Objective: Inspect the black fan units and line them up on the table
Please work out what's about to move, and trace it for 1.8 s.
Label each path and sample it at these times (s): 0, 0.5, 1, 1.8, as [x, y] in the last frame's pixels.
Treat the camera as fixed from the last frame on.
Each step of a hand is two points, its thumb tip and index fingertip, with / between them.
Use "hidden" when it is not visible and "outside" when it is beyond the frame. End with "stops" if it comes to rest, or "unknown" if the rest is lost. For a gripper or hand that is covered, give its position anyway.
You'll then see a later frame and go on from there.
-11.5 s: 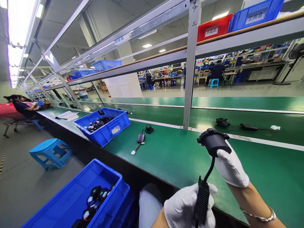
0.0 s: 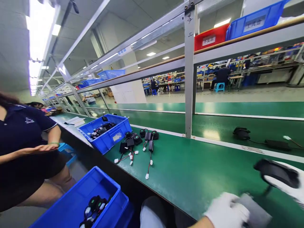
black fan unit with cable and control box: [154, 136] [154, 133] [169, 138] [205, 191]
black fan unit with cable and control box: [276, 174] hidden hidden outside
left hand: [257, 210]/[249, 210] [161, 131]/[157, 131] [165, 140]/[170, 146] [204, 215]/outside

